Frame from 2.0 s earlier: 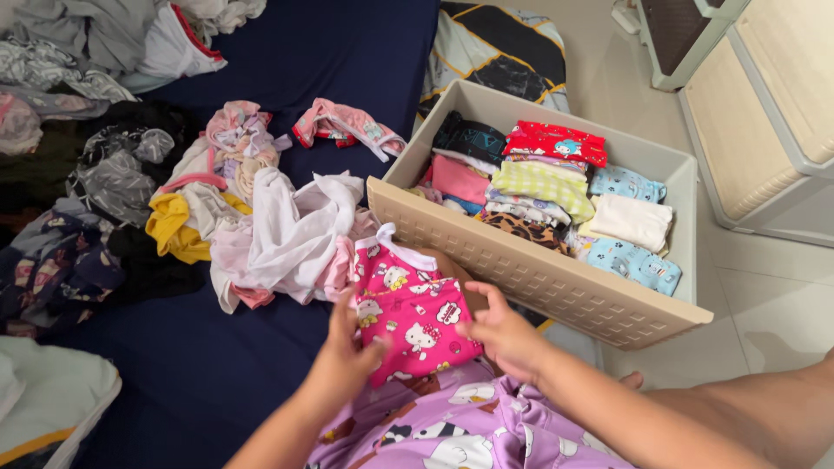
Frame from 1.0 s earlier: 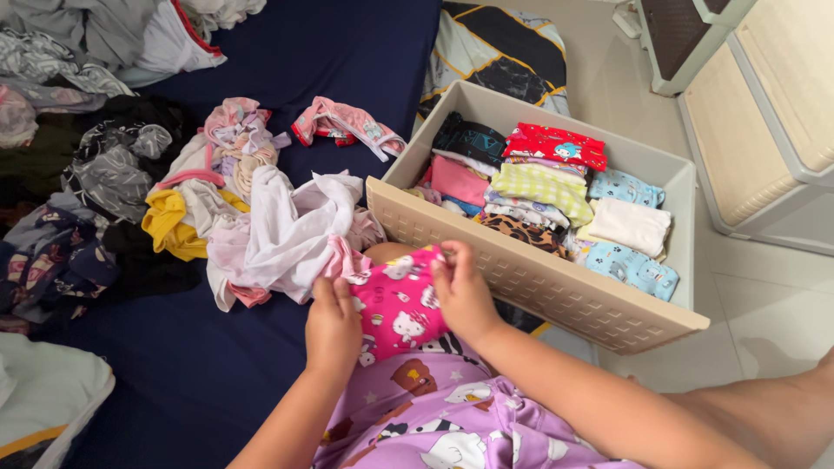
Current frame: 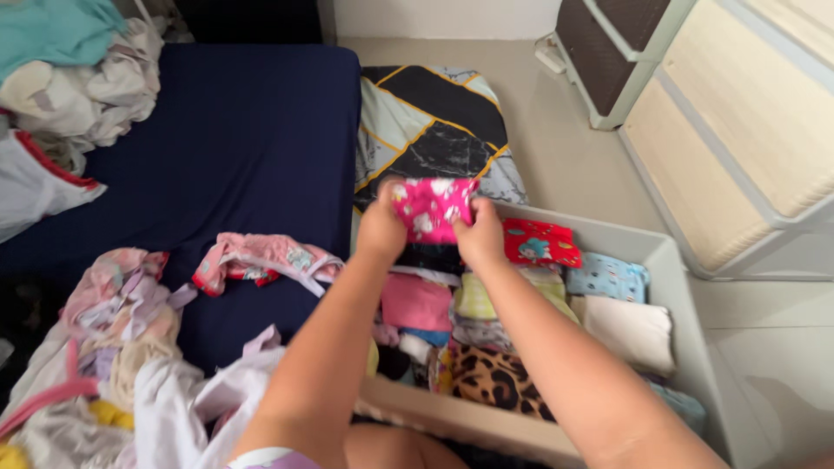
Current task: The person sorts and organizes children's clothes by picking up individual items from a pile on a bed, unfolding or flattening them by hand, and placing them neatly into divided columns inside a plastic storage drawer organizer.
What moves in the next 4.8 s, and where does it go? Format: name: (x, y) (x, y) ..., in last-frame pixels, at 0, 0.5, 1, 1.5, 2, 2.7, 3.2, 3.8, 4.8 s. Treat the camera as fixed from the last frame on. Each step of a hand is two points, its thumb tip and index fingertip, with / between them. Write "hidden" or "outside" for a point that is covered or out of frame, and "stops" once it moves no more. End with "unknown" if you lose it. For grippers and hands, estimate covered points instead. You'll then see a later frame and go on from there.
hot pink Hello Kitty top: (434, 208) (428, 227) (415, 250) stops
red cartoon-print top: (266, 261) (266, 261) (284, 252) (356, 325) outside outside outside (555, 467) outside
left hand: (398, 212)/(395, 182) (421, 250)/(409, 223) (252, 255)/(248, 224) (343, 308)/(353, 301) outside outside outside outside outside
right hand: (452, 215)/(467, 205) (424, 249)/(428, 226) (403, 259)/(402, 229) (371, 422)/(382, 340) outside outside outside outside outside

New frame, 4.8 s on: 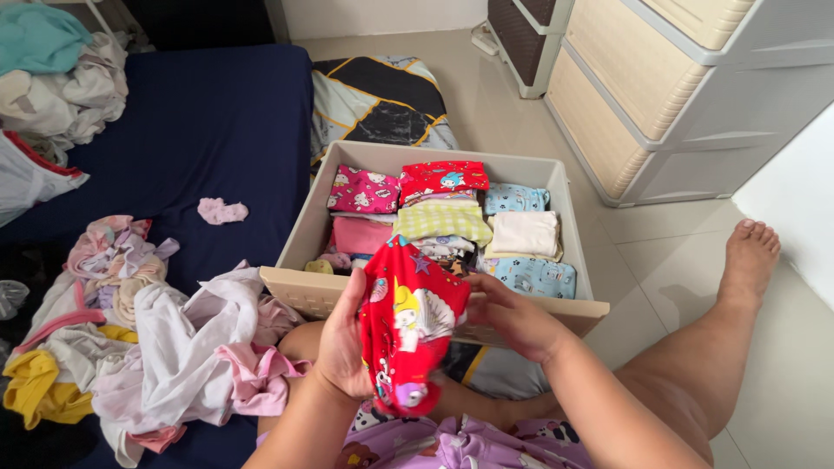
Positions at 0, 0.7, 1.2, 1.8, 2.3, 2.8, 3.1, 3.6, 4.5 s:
red cartoon-print top: (407, 323) (429, 359) (442, 312) (415, 302) (444, 301) (449, 317) (442, 302) (393, 266) (388, 314)
left hand: (359, 269)/(432, 276) (360, 316)/(408, 312) (400, 353)/(421, 312) (403, 288)/(415, 244) (425, 261)/(441, 269) (360, 305)/(352, 281) (296, 246)/(285, 233) (209, 223)/(189, 224) (375, 239)/(393, 200)
right hand: (476, 310)/(456, 287) (510, 253)/(502, 266) (532, 257)/(506, 256) (485, 286)/(491, 277) (494, 298)/(502, 290) (635, 259)/(646, 243) (622, 262)/(608, 272) (591, 211)/(602, 208) (402, 223)/(400, 188)

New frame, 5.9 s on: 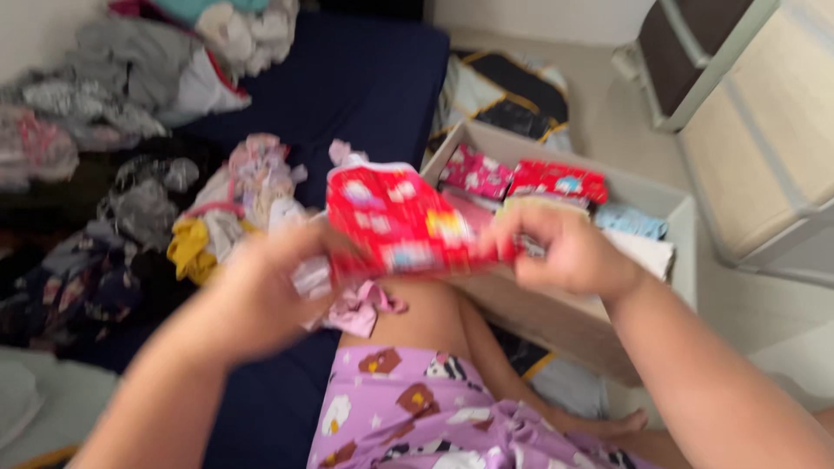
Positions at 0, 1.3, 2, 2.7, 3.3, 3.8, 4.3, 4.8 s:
red cartoon-print top: (397, 227) (408, 319) (431, 310) (457, 245) (489, 141) (486, 148) (472, 158) (472, 158)
left hand: (347, 288)/(350, 258) (384, 402)/(386, 362) (394, 309)/(383, 288) (441, 227)/(442, 199) (466, 146)/(463, 124) (480, 165)/(472, 139) (361, 169)/(338, 143) (348, 253)/(343, 254)
right hand: (516, 264)/(506, 253) (470, 362)/(459, 338) (472, 279)/(469, 271) (488, 254)/(479, 226) (500, 157)/(508, 130) (480, 161)/(492, 147) (462, 165)/(466, 139) (386, 281)/(385, 259)

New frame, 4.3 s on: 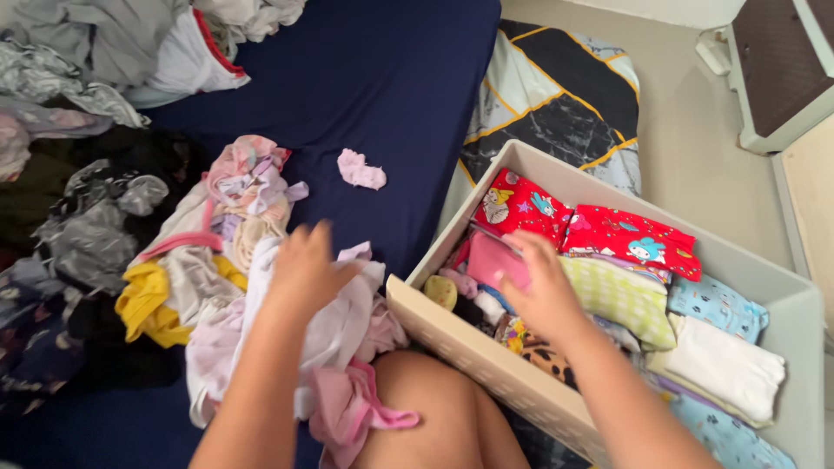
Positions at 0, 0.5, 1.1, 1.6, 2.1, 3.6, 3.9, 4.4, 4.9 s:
light pink tank top with darker pink trim: (349, 408) (339, 434) outside outside outside outside outside outside outside
left hand: (358, 261)/(329, 221) (328, 390)/(321, 382) outside outside outside outside outside outside outside
right hand: (501, 274)/(511, 236) outside/(377, 425) (630, 409)/(594, 418) outside outside outside outside outside outside

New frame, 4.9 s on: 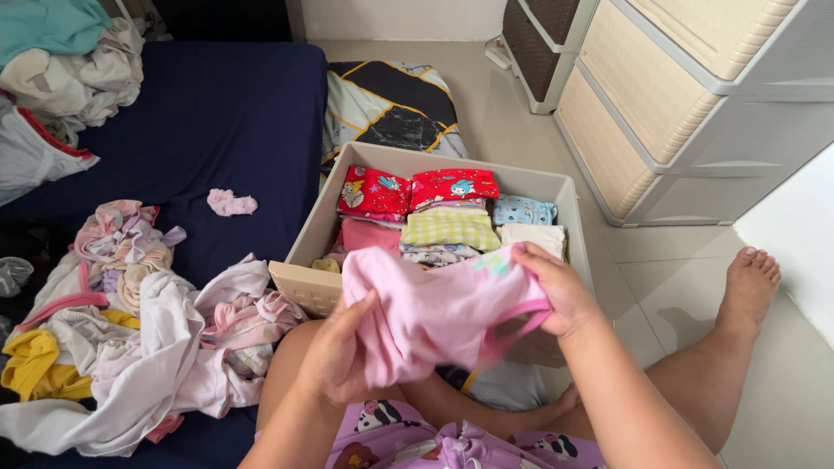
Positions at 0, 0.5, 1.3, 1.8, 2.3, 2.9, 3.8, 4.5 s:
light pink tank top with darker pink trim: (437, 310) (444, 317) (414, 295) (408, 236) (436, 293) (428, 290) (306, 235) (318, 379)
left hand: (364, 297)/(392, 274) (412, 297)/(457, 276) (333, 262)/(312, 252) (297, 186)/(268, 158) (329, 193)/(311, 193) (425, 245)/(390, 216) (252, 139)/(238, 159) (335, 436)/(327, 439)
right hand: (520, 251)/(509, 250) (439, 320)/(459, 285) (542, 240)/(516, 248) (544, 236)/(543, 226) (566, 167)/(565, 160) (443, 240)/(434, 215) (367, 148)/(352, 100) (392, 379)/(381, 371)

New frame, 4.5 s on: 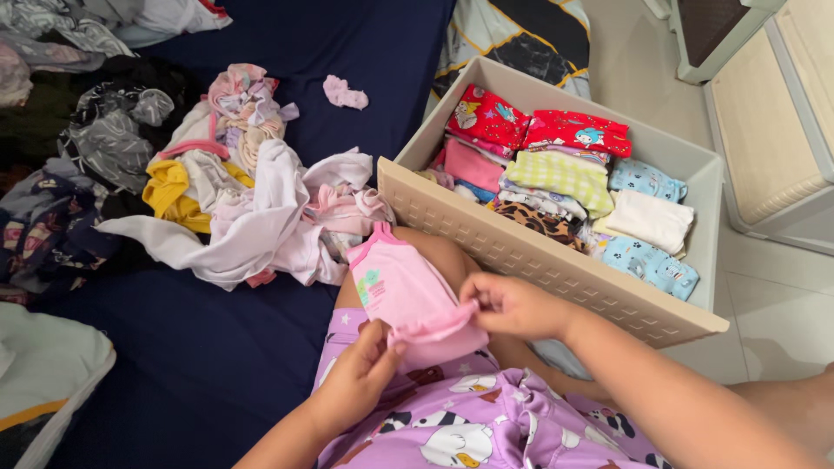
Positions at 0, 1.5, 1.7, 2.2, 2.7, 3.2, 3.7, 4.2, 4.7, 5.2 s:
light pink tank top with darker pink trim: (410, 300) (412, 278) (408, 279) (454, 188) (507, 109) (507, 104) (499, 111) stops
white garment: (254, 221) (254, 221) (254, 221) (254, 221) (254, 221) (254, 221) (270, 217) (218, 219) (247, 214) (247, 214)
pale pink printed garment: (345, 208) (345, 208) (345, 208) (345, 208) (345, 208) (345, 208) (345, 208) (349, 216) (427, 204) (536, 232)
left hand: (405, 355)/(396, 355) (373, 260)/(369, 262) (362, 261)/(352, 260) (443, 195)/(431, 172) (486, 99)/(499, 81) (496, 115)/(492, 103) (339, 188)/(333, 160) (269, 210)/(272, 173) (392, 210)/(391, 169) (538, 156)/(561, 146)
right hand: (472, 322)/(462, 310) (442, 251)/(449, 228) (432, 247)/(444, 223) (485, 197)/(475, 190) (524, 122)/(535, 105) (512, 113)/(512, 106) (439, 137)/(437, 112) (383, 215)/(380, 190) (459, 165)/(452, 159) (612, 174)/(612, 150)

